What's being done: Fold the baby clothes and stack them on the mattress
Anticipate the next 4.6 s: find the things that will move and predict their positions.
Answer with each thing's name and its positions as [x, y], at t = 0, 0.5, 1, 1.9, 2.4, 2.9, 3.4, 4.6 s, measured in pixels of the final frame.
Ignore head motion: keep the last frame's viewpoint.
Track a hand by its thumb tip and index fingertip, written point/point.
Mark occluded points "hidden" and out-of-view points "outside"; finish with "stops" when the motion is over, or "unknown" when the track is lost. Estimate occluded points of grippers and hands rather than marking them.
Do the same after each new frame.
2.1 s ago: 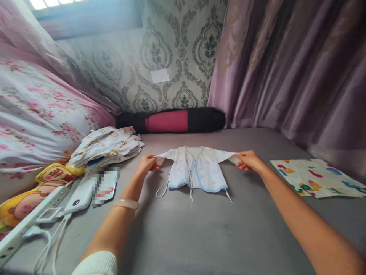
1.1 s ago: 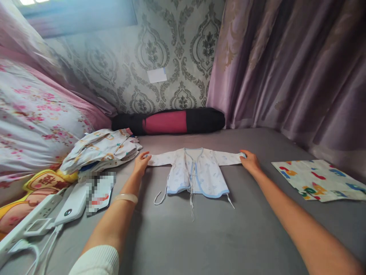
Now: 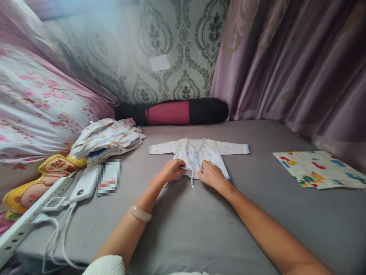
left hand: [185, 169]/[186, 168] [188, 159]/[188, 162] [197, 170]/[198, 172] [176, 178]/[172, 169] [175, 172]/[174, 169] [170, 178]/[173, 173] [169, 178]/[172, 177] [193, 170]/[194, 172]
right hand: [203, 171]/[203, 168] [207, 159]/[209, 159] [200, 162]/[200, 162] [227, 179]/[225, 171] [223, 176]/[222, 169] [228, 178]/[224, 169] [231, 180]/[224, 177] [198, 147]/[197, 148]

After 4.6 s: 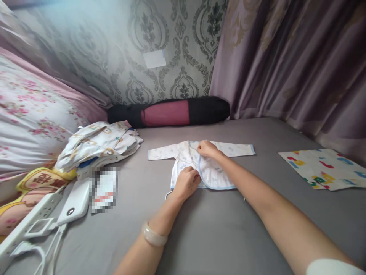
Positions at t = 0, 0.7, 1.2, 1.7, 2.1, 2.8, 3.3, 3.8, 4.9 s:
left hand: [198, 177]/[199, 179] [200, 177]/[195, 165] [202, 179]/[198, 166] [202, 180]/[200, 171] [201, 179]/[201, 166] [195, 171]/[198, 165] [203, 180]/[206, 170] [208, 183]/[210, 173] [207, 180]/[204, 166]
right hand: [201, 151]/[199, 152] [203, 151]/[202, 147] [179, 151]/[182, 144] [189, 138]/[188, 138] [199, 157]/[203, 150] [199, 155]/[196, 154] [209, 169]/[209, 158] [230, 156]/[224, 156] [202, 144]/[203, 139]

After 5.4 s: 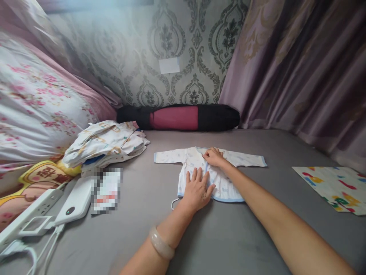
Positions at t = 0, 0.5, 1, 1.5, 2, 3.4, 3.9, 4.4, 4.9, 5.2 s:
left hand: [215, 186]/[209, 172] [214, 186]/[208, 172] [212, 181]/[196, 166] unknown

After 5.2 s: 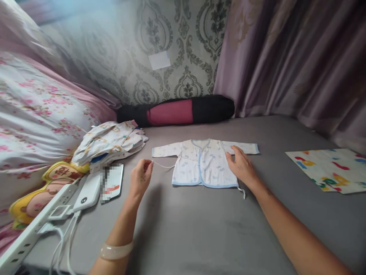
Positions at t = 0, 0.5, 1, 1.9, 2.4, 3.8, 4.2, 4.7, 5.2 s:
left hand: [154, 164]/[154, 165] [205, 176]/[204, 165] [202, 174]/[201, 162] [202, 175]/[200, 164] [203, 167]/[201, 162] [230, 154]/[224, 143] [227, 153]/[222, 143] [193, 150]/[193, 148] [196, 153]/[197, 143]
right hand: [228, 153]/[230, 146] [227, 163]/[227, 154] [220, 167]/[219, 158] [249, 146]/[249, 144] [259, 149]/[264, 148] [243, 130]/[246, 132] [228, 131]/[229, 134] [215, 139]/[217, 140] [206, 147]/[205, 145]

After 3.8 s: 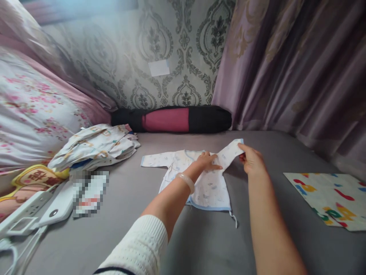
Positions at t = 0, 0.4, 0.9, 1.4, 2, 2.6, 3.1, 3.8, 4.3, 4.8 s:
left hand: [223, 169]/[217, 157] [219, 168]/[215, 156] [183, 162]/[185, 159] [186, 166]/[189, 155] [187, 166]/[191, 159] [189, 167]/[192, 159] [191, 168]/[193, 162] [189, 168]/[192, 161] [174, 158]/[176, 154] [158, 155]/[161, 152]
right hand: [237, 145]/[240, 148] [221, 146]/[222, 149] [208, 152]/[210, 154] [198, 160]/[197, 158] [194, 164]/[192, 158] [195, 165]/[193, 158] [197, 164]/[200, 157] [202, 160]/[206, 153] [198, 162]/[201, 154] [186, 166]/[189, 157]

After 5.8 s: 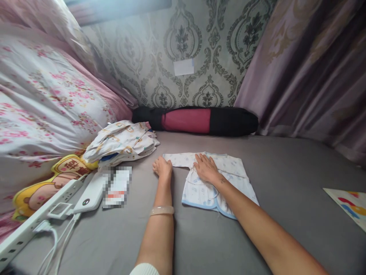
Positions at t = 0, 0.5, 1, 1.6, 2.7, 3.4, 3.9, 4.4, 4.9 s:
left hand: [168, 161]/[164, 160] [170, 147]/[170, 148] [194, 144]/[192, 146] [211, 158]/[212, 158] [198, 169]/[202, 158] [210, 167]/[209, 159] [210, 164]/[205, 157] [211, 164]/[203, 157] [214, 166]/[212, 159]
right hand: [195, 163]/[196, 155] [193, 162]/[194, 156] [199, 156]/[199, 152] [225, 159]/[222, 162] [225, 165]/[226, 164] [212, 168]/[210, 159] [215, 166]/[215, 160] [215, 166]/[216, 160] [218, 168]/[214, 160]

